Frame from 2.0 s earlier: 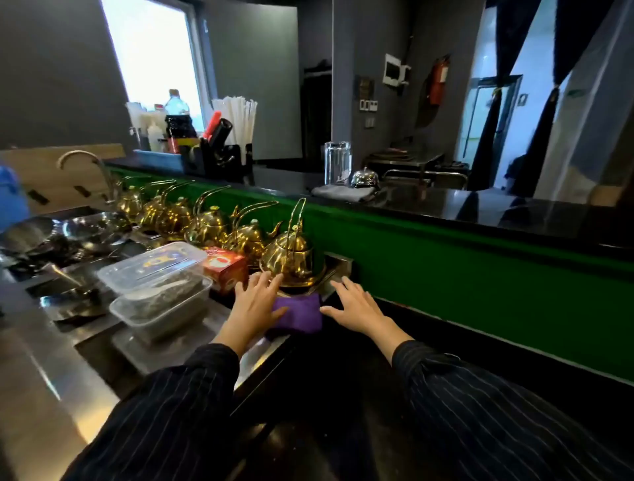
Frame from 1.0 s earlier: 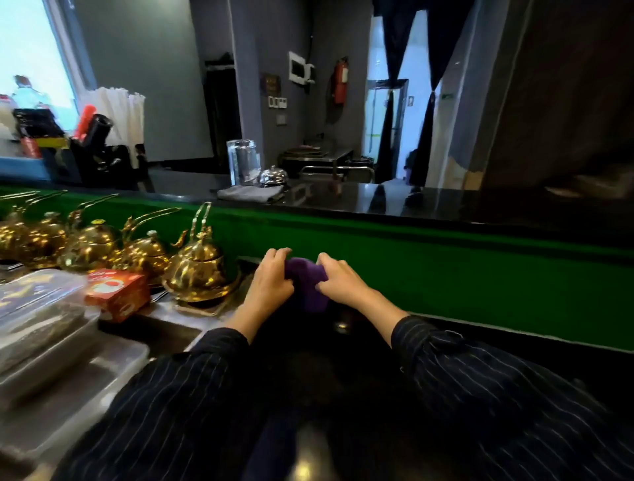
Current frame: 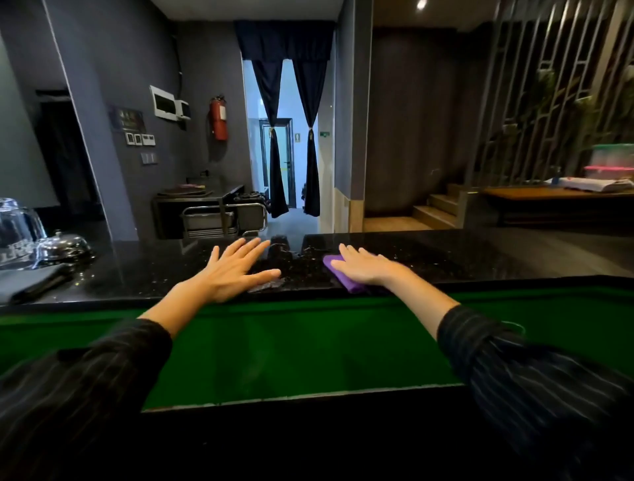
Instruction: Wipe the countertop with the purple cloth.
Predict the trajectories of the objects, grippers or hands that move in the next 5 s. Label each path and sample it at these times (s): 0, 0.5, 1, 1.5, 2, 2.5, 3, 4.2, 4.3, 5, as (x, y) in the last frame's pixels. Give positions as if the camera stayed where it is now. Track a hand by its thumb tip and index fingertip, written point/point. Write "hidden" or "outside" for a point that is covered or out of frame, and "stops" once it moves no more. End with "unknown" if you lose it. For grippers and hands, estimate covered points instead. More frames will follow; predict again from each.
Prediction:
purple cloth: (345, 274) (291, 260) (289, 254) (313, 248) (243, 259) (190, 263) (161, 250) (309, 260) (310, 263) (347, 268)
left hand: (275, 274)/(269, 240) (265, 299)/(268, 256) (233, 301)/(222, 260) (209, 303)/(192, 271) (203, 302)/(176, 288) (150, 291)/(148, 265) (137, 301)/(124, 263) (205, 303)/(188, 265) (243, 295)/(229, 262) (302, 274)/(293, 266)
right hand: (333, 257)/(343, 245) (280, 256)/(293, 242) (278, 245)/(298, 234) (295, 245)/(311, 232) (232, 253)/(240, 242) (173, 265)/(198, 252) (142, 258)/(178, 241) (283, 260)/(298, 249) (282, 265)/(297, 250) (322, 266)/(322, 253)

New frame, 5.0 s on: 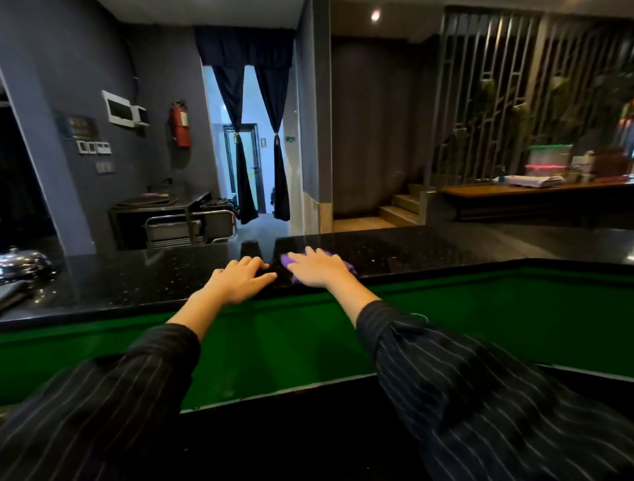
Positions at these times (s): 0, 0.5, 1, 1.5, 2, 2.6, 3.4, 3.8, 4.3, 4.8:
purple cloth: (315, 266) (392, 256) (346, 249) (224, 249) (335, 242) (139, 262) (142, 270) (229, 273) (258, 265) (139, 277)
left hand: (273, 274)/(265, 268) (272, 273)/(270, 266) (254, 276)/(258, 264) (248, 277)/(257, 262) (144, 282)/(155, 273) (145, 286)/(154, 273) (145, 286)/(158, 280) (141, 335)/(145, 282) (88, 347)/(106, 288) (94, 341)/(85, 266)
right hand: (291, 266)/(291, 253) (364, 255)/(380, 243) (340, 246)/(341, 239) (220, 254)/(227, 244) (329, 240)/(337, 233) (130, 265)/(139, 256) (134, 269)/(140, 260) (215, 268)/(219, 261) (230, 255)/(258, 249) (81, 294)/(96, 275)

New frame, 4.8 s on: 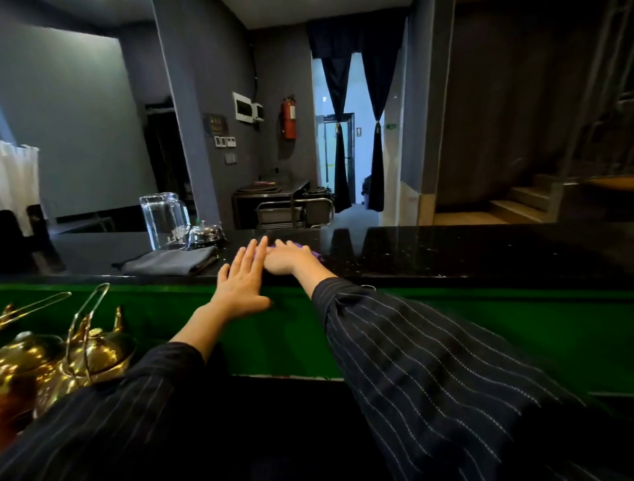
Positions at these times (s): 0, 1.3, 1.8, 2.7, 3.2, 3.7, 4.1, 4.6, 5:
purple cloth: (295, 253) (551, 267) (520, 246) (459, 247) (528, 240) (514, 255) (546, 269) (585, 263) (498, 268)
left hand: (267, 303)/(263, 238) (465, 271)/(470, 258) (445, 270)/(465, 254) (477, 268)/(476, 255) (482, 269)/(478, 256) (480, 269)/(475, 256) (476, 266)/(473, 254) (481, 268)/(473, 255) (462, 268)/(452, 255)
right hand: (257, 262)/(263, 247) (540, 255)/(522, 245) (489, 245)/(488, 233) (460, 244)/(449, 237) (501, 238)/(507, 230) (509, 247)/(493, 240) (519, 264)/(507, 256) (554, 255)/(538, 245) (464, 260)/(454, 247)

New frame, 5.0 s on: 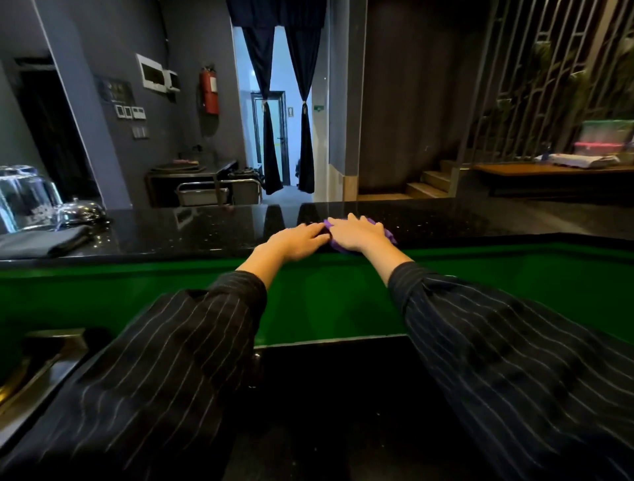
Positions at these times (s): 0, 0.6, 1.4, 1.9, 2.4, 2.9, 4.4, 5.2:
purple cloth: (361, 235) (262, 224) (179, 222) (224, 227) (170, 246) (197, 253) (425, 230) (337, 215)
left hand: (327, 236)/(324, 225) (224, 238)/(232, 229) (150, 227)/(163, 223) (152, 280)/(135, 241) (121, 298)/(119, 233) (121, 293)/(122, 236) (348, 247)/(333, 227) (378, 223)/(363, 226)
right hand: (332, 229)/(329, 218) (231, 229)/(237, 220) (161, 222)/(171, 213) (203, 224)/(210, 218) (152, 245)/(148, 238) (170, 246)/(165, 242) (387, 222)/(401, 223) (406, 221)/(398, 222)

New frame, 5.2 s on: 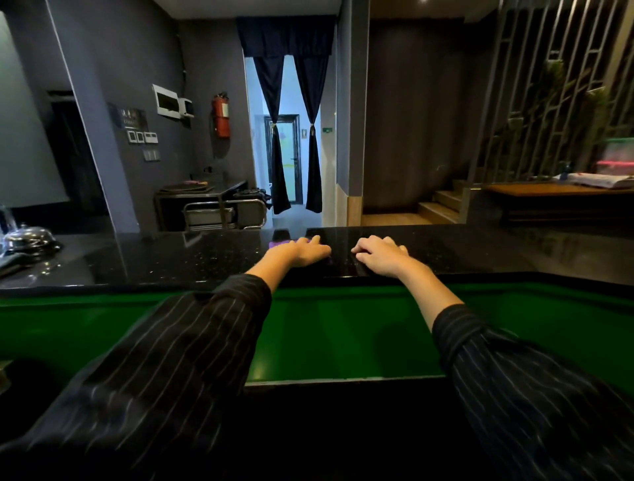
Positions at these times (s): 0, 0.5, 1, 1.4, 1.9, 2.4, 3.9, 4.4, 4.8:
purple cloth: (283, 245) (333, 235) (321, 232) (355, 233) (321, 242) (371, 241) (249, 247) (146, 244) (188, 237)
left hand: (326, 255)/(316, 257) (373, 246)/(369, 233) (341, 232)/(332, 225) (385, 254)/(384, 235) (345, 242)/(340, 235) (413, 264)/(413, 241) (275, 251)/(285, 244) (163, 245)/(169, 237) (212, 241)/(220, 231)
right hand: (360, 252)/(353, 253) (376, 246)/(374, 231) (381, 246)/(379, 257) (394, 239)/(392, 229) (409, 255)/(412, 263) (410, 258)/(420, 231) (285, 254)/(289, 250) (182, 257)/(197, 256) (188, 254)/(196, 255)

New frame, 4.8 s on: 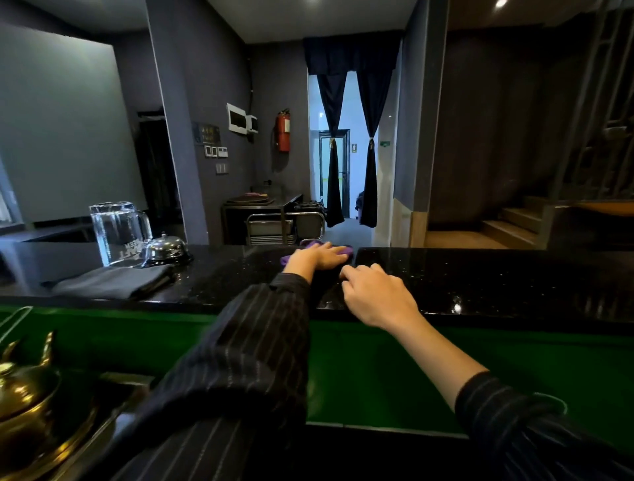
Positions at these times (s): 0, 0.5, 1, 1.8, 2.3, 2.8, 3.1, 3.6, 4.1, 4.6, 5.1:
purple cloth: (315, 254) (240, 275) (296, 297) (310, 289) (324, 278) (292, 269) (308, 279) (245, 276) (289, 302) (188, 433) outside
left hand: (345, 260)/(346, 248) (256, 277)/(267, 268) (357, 326)/(340, 283) (311, 278)/(314, 261) (330, 274)/(322, 268) (338, 265)/(337, 247) (362, 281)/(364, 264) (308, 271)/(295, 254) (309, 326)/(331, 273) (189, 411)/(214, 398) outside
right hand: (345, 277)/(345, 277) (351, 282)/(350, 285) (363, 288)/(352, 283) (385, 297)/(387, 303) (376, 289)/(381, 295) (371, 280)/(376, 283) (395, 286)/(386, 285) (391, 282)/(383, 284) (401, 300)/(385, 293) (227, 421)/(230, 346) outside/(31, 473)

